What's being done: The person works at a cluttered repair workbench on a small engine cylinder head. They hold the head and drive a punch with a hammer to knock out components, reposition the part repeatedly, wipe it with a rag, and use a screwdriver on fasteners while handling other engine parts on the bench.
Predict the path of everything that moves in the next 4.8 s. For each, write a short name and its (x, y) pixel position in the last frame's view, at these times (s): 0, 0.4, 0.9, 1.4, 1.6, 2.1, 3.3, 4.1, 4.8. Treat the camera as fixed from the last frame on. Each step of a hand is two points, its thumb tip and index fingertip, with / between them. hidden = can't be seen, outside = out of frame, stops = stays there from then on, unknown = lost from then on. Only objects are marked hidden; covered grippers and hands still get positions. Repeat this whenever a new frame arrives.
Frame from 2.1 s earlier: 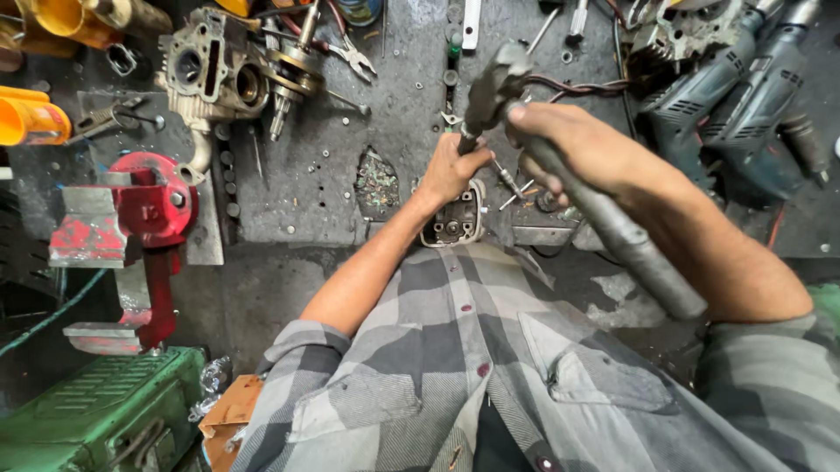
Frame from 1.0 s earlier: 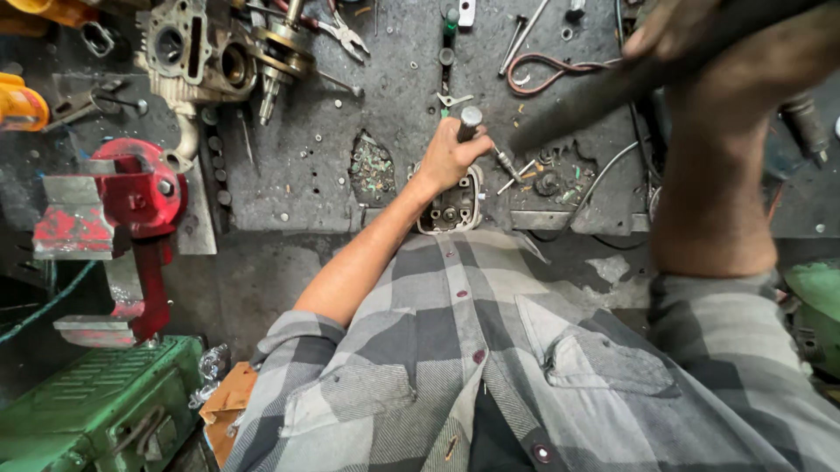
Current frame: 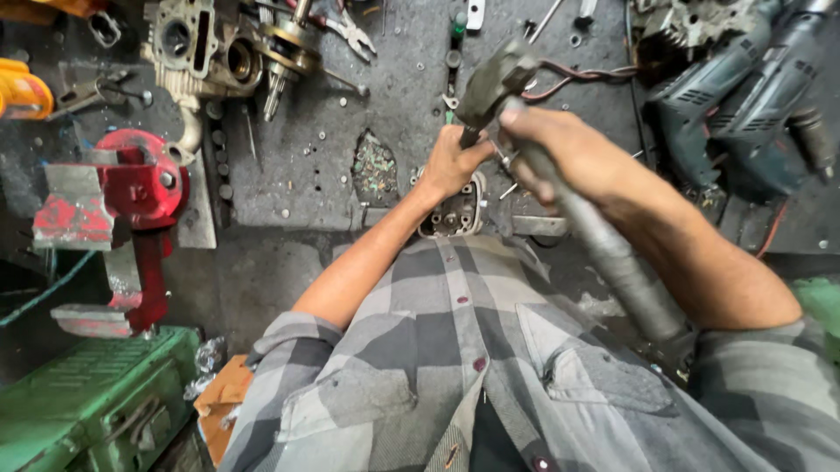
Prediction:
metal-handled hammer: (558, 186) (690, 77) (615, 153) (553, 193) (618, 165) (554, 189) (618, 109) (552, 191) (576, 173)
right hand: (512, 119)/(506, 155) (784, 20)/(684, 39) (591, 85)/(560, 123) (512, 130)/(508, 165) (609, 99)/(574, 141) (511, 123)/(508, 156) (672, 48)/(606, 67) (520, 121)/(519, 152) (526, 115)/(518, 139)

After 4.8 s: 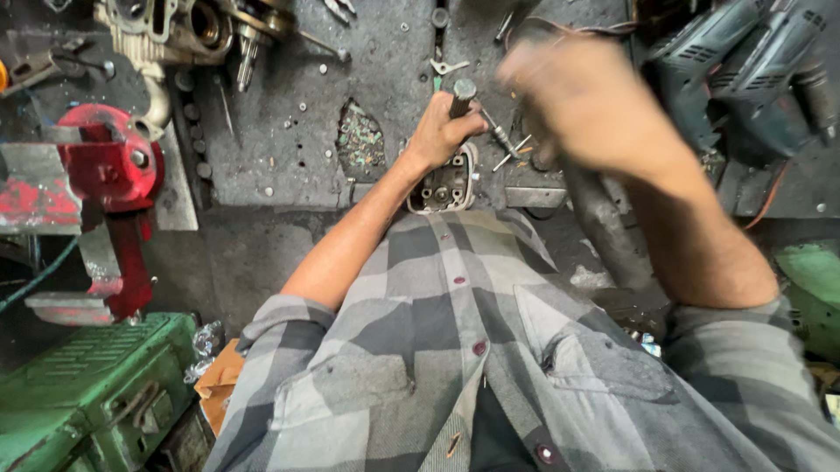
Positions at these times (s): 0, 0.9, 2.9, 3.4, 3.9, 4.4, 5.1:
metal-handled hammer: (571, 131) (581, 157) (581, 121) (588, 111) stops
steel punch rod: (457, 111) (424, 85) (342, 13) (387, 11) stops
left hand: (482, 123)/(464, 132) (454, 71)/(435, 97) outside (344, 159)/(337, 148) (289, 251)/(285, 242) (261, 237)/(260, 229) (331, 168)/(334, 160)
right hand: (517, 71)/(510, 100) (590, 85)/(560, 141) (566, 104)/(594, 97) (449, 79)/(450, 67) (153, 74)/(140, 70) (184, 80)/(175, 67) (451, 140)/(448, 130)

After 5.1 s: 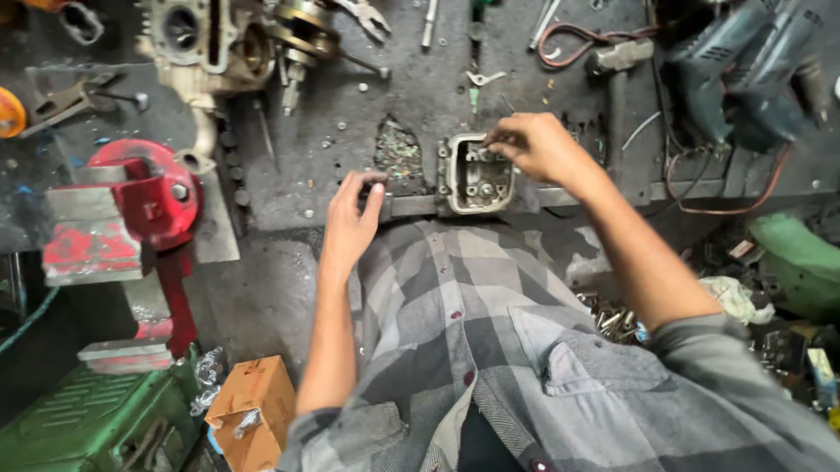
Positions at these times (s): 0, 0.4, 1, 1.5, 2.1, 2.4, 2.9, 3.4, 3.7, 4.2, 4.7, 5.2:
left hand: (380, 185)/(381, 176) (458, 165)/(460, 154) (459, 152)/(456, 134) (463, 157)/(458, 122) (466, 166)/(457, 125) (467, 167)/(456, 122) (469, 171)/(457, 119) (476, 168)/(457, 122) (475, 169)/(463, 128) (479, 174)/(465, 125) (480, 179)/(466, 133) (483, 180)/(467, 136)
right hand: (491, 148)/(487, 138) (490, 152)/(492, 141) (497, 157)/(497, 142) (486, 161)/(479, 148) (490, 161)/(489, 147) (494, 162)/(483, 147) (499, 163)/(484, 147) (488, 164)/(489, 132) (487, 168)/(485, 144) (488, 166)/(494, 142) (493, 168)/(498, 141) (495, 164)/(497, 138)

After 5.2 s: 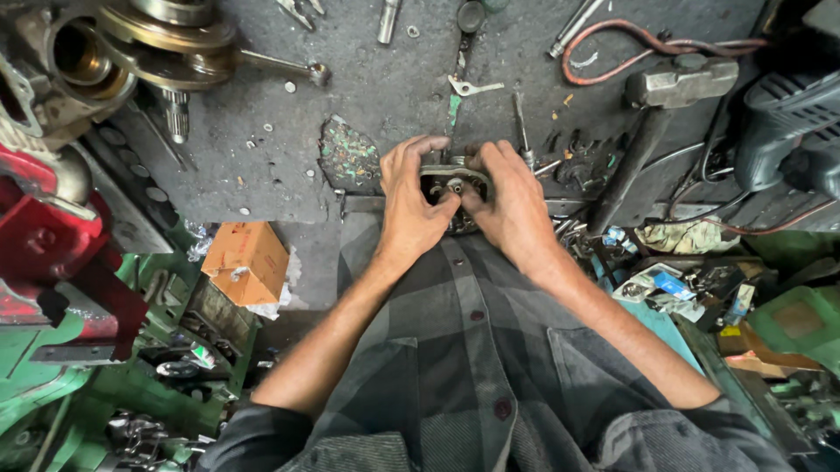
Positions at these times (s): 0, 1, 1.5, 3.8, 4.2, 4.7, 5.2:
small squarish cylinder head: (454, 201) (446, 174) (438, 157) (448, 198) stops
green-handled screwdriver: hidden hidden hidden hidden (580, 198) (599, 194) (587, 193)
left hand: (452, 197)/(441, 142) (456, 158)/(439, 111) (448, 140)/(423, 81) (370, 231)/(357, 209) (457, 235)/(418, 169) stops
right hand: (467, 192)/(476, 165) (457, 161)/(466, 122) (444, 139)/(461, 98) outside (732, 207)/(660, 191) (755, 215)/(692, 186) (736, 200)/(670, 183)

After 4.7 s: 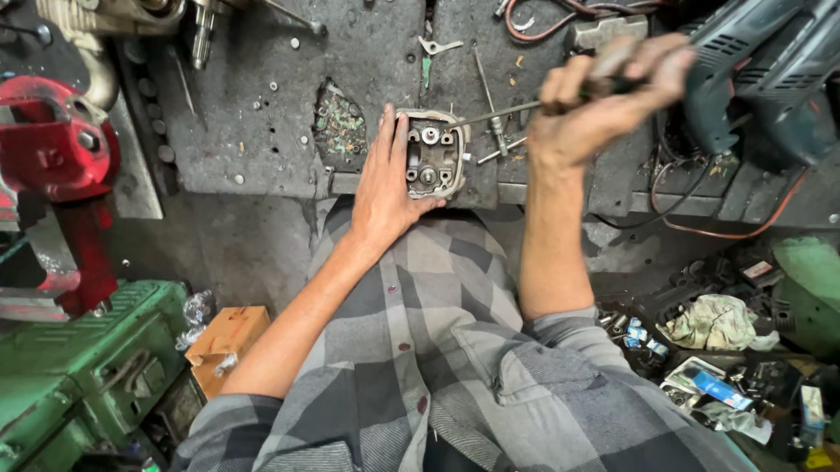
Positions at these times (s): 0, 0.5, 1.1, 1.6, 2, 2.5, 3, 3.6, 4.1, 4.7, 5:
small squarish cylinder head: (429, 155) (428, 154) (427, 154) (427, 155) (426, 153) (431, 155) (445, 159) (451, 163) stops
green-handled screwdriver: (551, 101) (542, 105) (551, 104) (527, 103) (510, 106) (403, 53) (393, 60) (351, 54) (395, 71) (403, 88) (429, 93)
left hand: (440, 207)/(399, 114) (440, 207)/(394, 113) (441, 206)/(394, 113) (442, 210)/(393, 115) (440, 208)/(394, 113) (427, 210)/(394, 117) (421, 197)/(410, 122) (421, 205)/(420, 128) (426, 210)/(434, 159) (422, 212)/(436, 156) (422, 208)/(436, 152)
right hand: (686, 70)/(628, 75) (666, 66)/(610, 78) (688, 64)/(619, 83) (636, 57)/(588, 80) (599, 73)/(567, 63) outside/(403, 4) outside/(387, 8) (338, 26)/(333, 28) (393, 7)/(401, 26) (410, 22)/(413, 39) (445, 41)/(451, 46)

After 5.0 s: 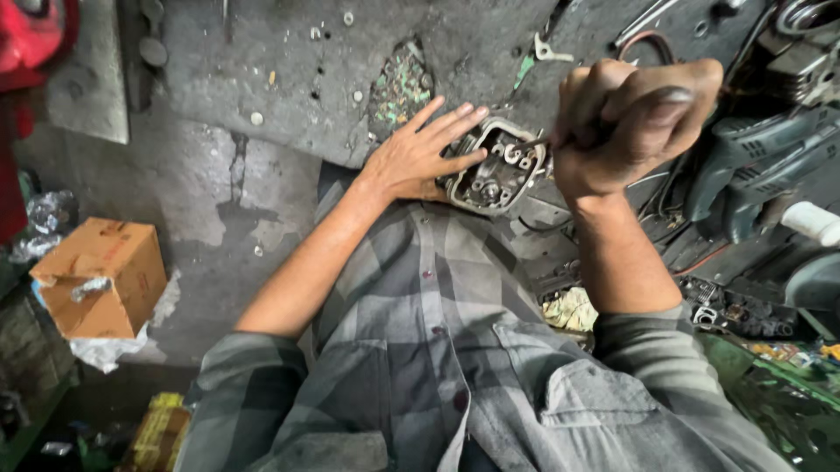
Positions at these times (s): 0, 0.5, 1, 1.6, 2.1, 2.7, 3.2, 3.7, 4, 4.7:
green-handled screwdriver: (577, 132) (550, 131) (585, 125) (567, 128) (696, 203) (642, 236) outside outside outside outside
left hand: (443, 198)/(489, 153) (441, 196)/(486, 156) (442, 200)/(489, 154) (446, 194)/(483, 152) (449, 192)/(485, 144) (540, 229)/(567, 189) outside outside outside (508, 10)/outside
right hand: (640, 99)/(619, 93) (611, 114)/(575, 127) (660, 107)/(615, 116) (622, 98)/(600, 95) outside/(782, 217) (763, 249)/(708, 246) (674, 194)/(722, 178) (606, 204)/(639, 162) (619, 209)/(642, 160) (609, 202)/(625, 156)

